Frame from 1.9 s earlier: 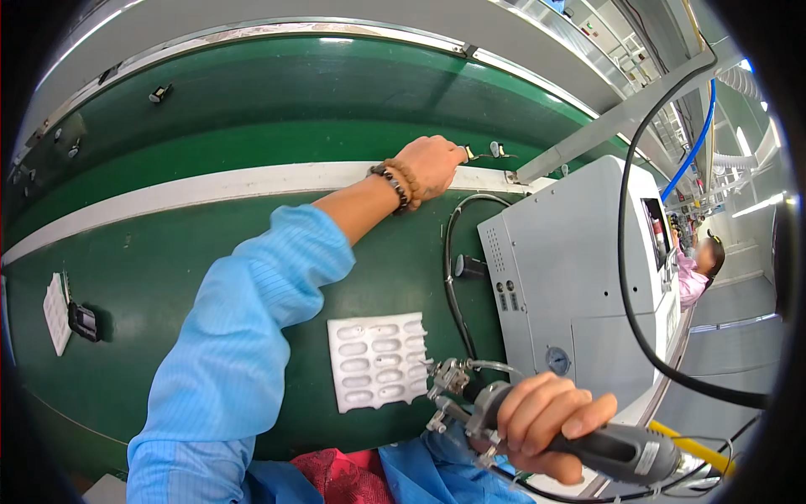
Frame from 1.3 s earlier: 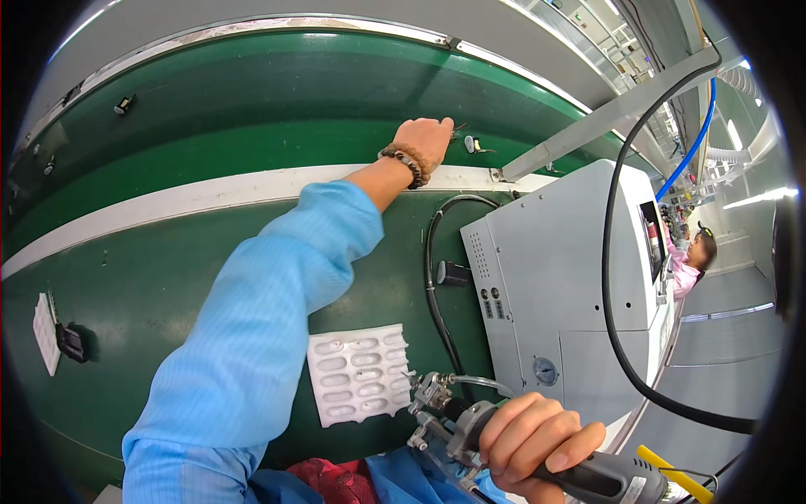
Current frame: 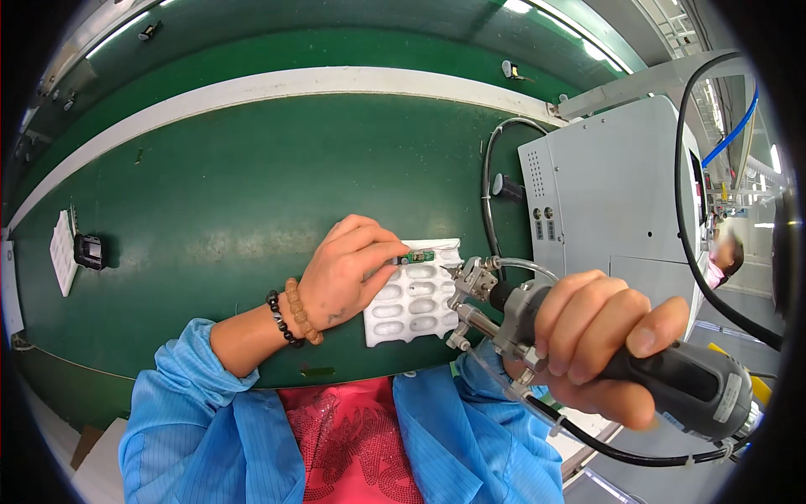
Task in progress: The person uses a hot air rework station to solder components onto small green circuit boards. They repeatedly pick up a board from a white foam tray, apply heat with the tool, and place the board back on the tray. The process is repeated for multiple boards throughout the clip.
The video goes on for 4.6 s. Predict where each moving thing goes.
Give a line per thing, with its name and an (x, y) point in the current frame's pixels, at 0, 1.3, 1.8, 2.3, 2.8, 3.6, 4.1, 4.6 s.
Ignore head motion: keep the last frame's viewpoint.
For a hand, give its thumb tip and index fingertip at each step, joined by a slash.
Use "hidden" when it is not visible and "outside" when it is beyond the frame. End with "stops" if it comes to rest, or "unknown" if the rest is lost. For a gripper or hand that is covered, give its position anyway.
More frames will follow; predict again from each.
grey electric screwdriver with feed tube: (617, 353) (512, 295) (562, 348) (598, 365) (602, 369) (606, 358) (618, 348) (617, 363)
small green circuit board module: (413, 257) (370, 246) (371, 249) (361, 231) outside stops
small green circuit board module: (510, 69) (510, 69) (510, 69) (510, 69) (510, 69) (510, 69) (434, 38) (443, 247)
left hand: (391, 271)/(402, 250) (386, 271)/(393, 248) (381, 270)/(388, 247) (362, 240)/(361, 213) (397, 320)/(411, 292) (401, 201)/(410, 176) (421, 44)/(426, 34) (388, 253)/(404, 235)
right hand: (630, 448)/(643, 344) (522, 418)/(542, 276) (632, 466)/(653, 372) (623, 451)/(640, 368) (604, 439)/(615, 355) (613, 426)/(620, 347) (613, 418)/(631, 340) (612, 440)/(633, 361)

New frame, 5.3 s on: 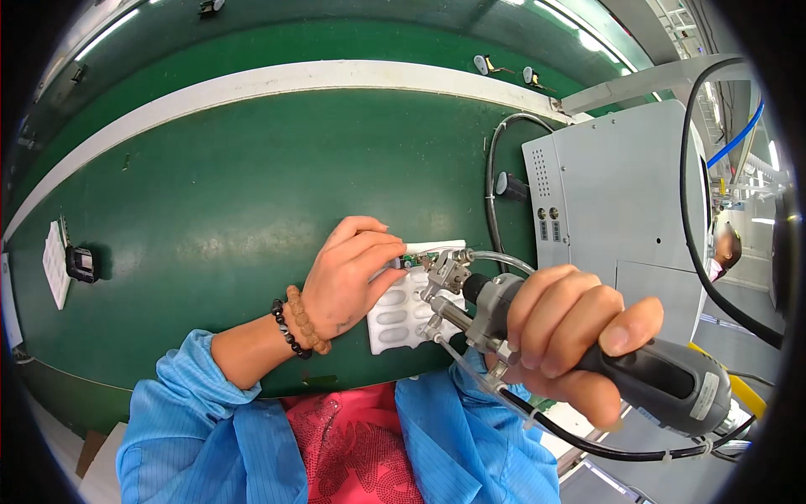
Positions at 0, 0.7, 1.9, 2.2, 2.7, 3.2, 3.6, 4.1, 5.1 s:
grey electric screwdriver with feed tube: (586, 346) (564, 338) (582, 350) (621, 389) (625, 362) (628, 359) (623, 372) (601, 357) (551, 324)
small green circuit board module: (413, 261) (403, 259) (401, 260) (393, 231) outside stops
small green circuit board module: (484, 64) (484, 64) (484, 64) (484, 64) (417, 50) (426, 27) (431, 248) (415, 263) (400, 258)
left hand: (397, 273)/(402, 248) (396, 273)/(403, 249) (395, 272)/(401, 247) (376, 227)/(372, 199) (407, 65)/(409, 43) (408, 45)/(402, 30) (388, 251)/(396, 224) (395, 272)/(400, 249) (391, 273)/(398, 249)
right hand: (588, 445)/(613, 342) (580, 447)/(601, 334) (601, 454)/(634, 357) (641, 473)/(669, 408) (603, 433)/(641, 364) (613, 436)/(639, 366) (615, 451)/(650, 374) (599, 448)/(626, 356) (556, 425)/(581, 320)

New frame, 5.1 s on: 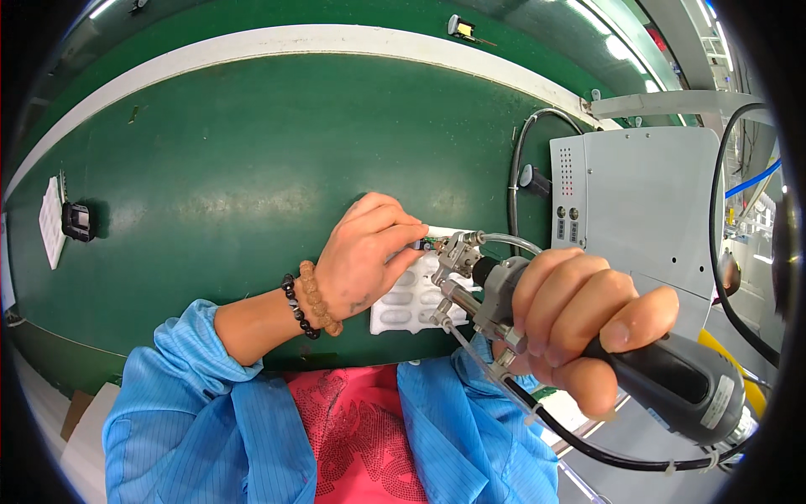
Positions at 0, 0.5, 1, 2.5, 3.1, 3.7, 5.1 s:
grey electric screwdriver with feed tube: (592, 338) (618, 382) (630, 383) (616, 351) (595, 334) (622, 388) (645, 367)
small green circuit board module: (431, 243) (433, 242) outside stops
small green circuit board module: (462, 28) (462, 28) (462, 28) (434, 246) (427, 246) (436, 243) outside
small green circuit board module: (596, 94) (596, 94) (596, 94) (596, 94) (596, 94) (596, 94) (541, 84)
left hand: (413, 254)/(424, 231) (417, 250)/(422, 227) outside (419, 256)/(426, 235) (413, 260)/(425, 237) (418, 256)/(425, 232) (504, 86)/(515, 76)
right hand: (584, 428)/(617, 338) (631, 472)/(663, 410) (617, 446)/(647, 389) (597, 433)/(630, 349) (591, 423)/(621, 332) (639, 471)/(664, 413) (637, 434)/(659, 375)

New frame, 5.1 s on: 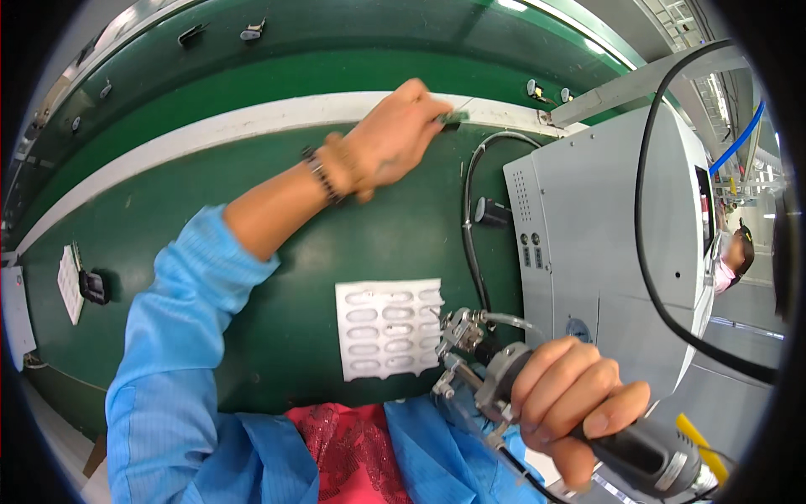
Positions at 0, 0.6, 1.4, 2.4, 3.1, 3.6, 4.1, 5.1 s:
grey electric screwdriver with feed tube: (579, 416) (544, 445) (469, 400) (547, 439) (547, 457) (518, 435) (517, 435) (504, 424)
small green circuit board module: (451, 120) (381, 325) (350, 309) (359, 315) (194, 66) stops
left hand: (439, 126)/(449, 112) (374, 307)/(385, 288) (379, 307)/(382, 285) (377, 307)/(378, 286) (379, 340)/(389, 317) (373, 346)/(385, 321) (383, 342)/(391, 317) (379, 338)/(386, 317)
right hand: (568, 491)/(599, 424) outside/(576, 439) (495, 493)/(509, 406) outside/(593, 448) outside/(578, 442) (496, 481)/(544, 385) (532, 503)/(551, 406) (503, 475)/(525, 375)

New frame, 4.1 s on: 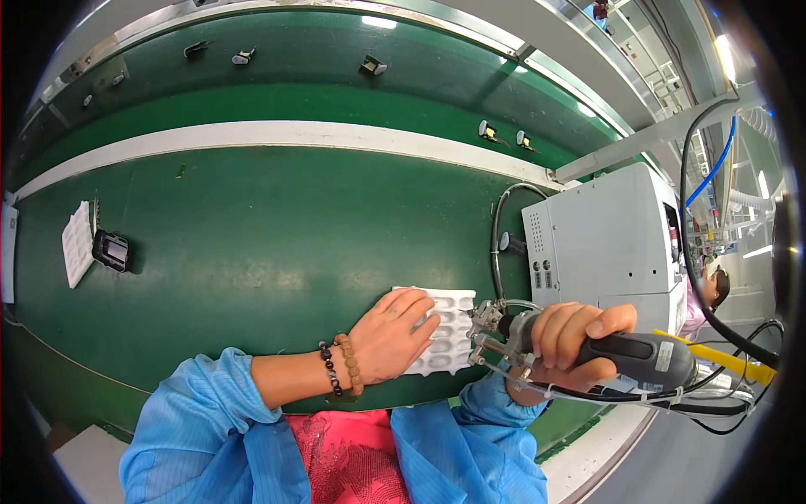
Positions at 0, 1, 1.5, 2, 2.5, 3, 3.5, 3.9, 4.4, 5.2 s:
grey electric screwdriver with feed tube: (586, 346) (577, 339) (575, 347) (569, 343) (591, 354) (604, 354) (606, 362) (606, 364) (575, 339) (554, 329)
small green circuit board module: (487, 131) (487, 131) (487, 131) (487, 131) (487, 131) (442, 109) (472, 272) (464, 310) (447, 301) (437, 298)
left hand: (426, 343)/(438, 319) (423, 339)/(433, 319) (423, 340)/(430, 320) (423, 340)/(432, 319) (432, 262)/(441, 244) (428, 115)/(436, 96) (429, 270)/(431, 252) (424, 305)/(430, 290) stops
right hand: (611, 386)/(599, 328) (588, 369)/(581, 309) (580, 383)/(580, 321) (532, 356)/(568, 304) (585, 377)/(594, 322) (589, 394)/(605, 340) (604, 404)/(619, 347) (595, 395)/(614, 331) (614, 404)/(605, 320) (597, 394)/(582, 311)

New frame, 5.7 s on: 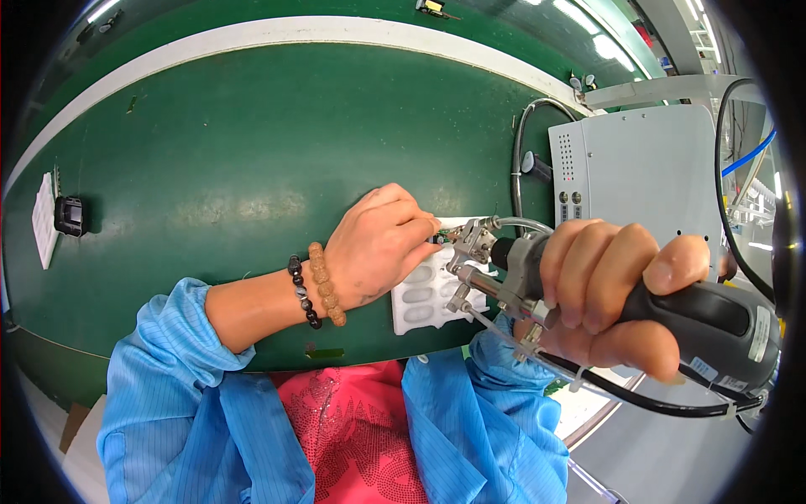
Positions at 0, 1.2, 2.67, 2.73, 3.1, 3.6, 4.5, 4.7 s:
grey electric screwdriver with feed tube: (617, 296) (662, 359) (648, 320) (640, 314) (630, 308) (630, 308) (664, 371) (670, 364)
small green circuit board module: (442, 237) outside stops
small green circuit board module: (431, 6) (431, 6) (451, 237) (446, 237) (442, 237) (440, 238) outside outside
left hand: (426, 252)/(431, 231) outside (428, 249)/(439, 223) (427, 249)/(437, 224) (425, 252)/(436, 227) (428, 253)/(438, 227) (456, 16)/outside (479, 44)/(508, 45)
right hand: (654, 408)/(666, 279) (661, 441)/(680, 353) (657, 422)/(677, 308) (655, 420)/(674, 303) (650, 420)/(668, 295) (661, 423)/(676, 302) (653, 455)/(677, 373) (663, 436)/(679, 367)

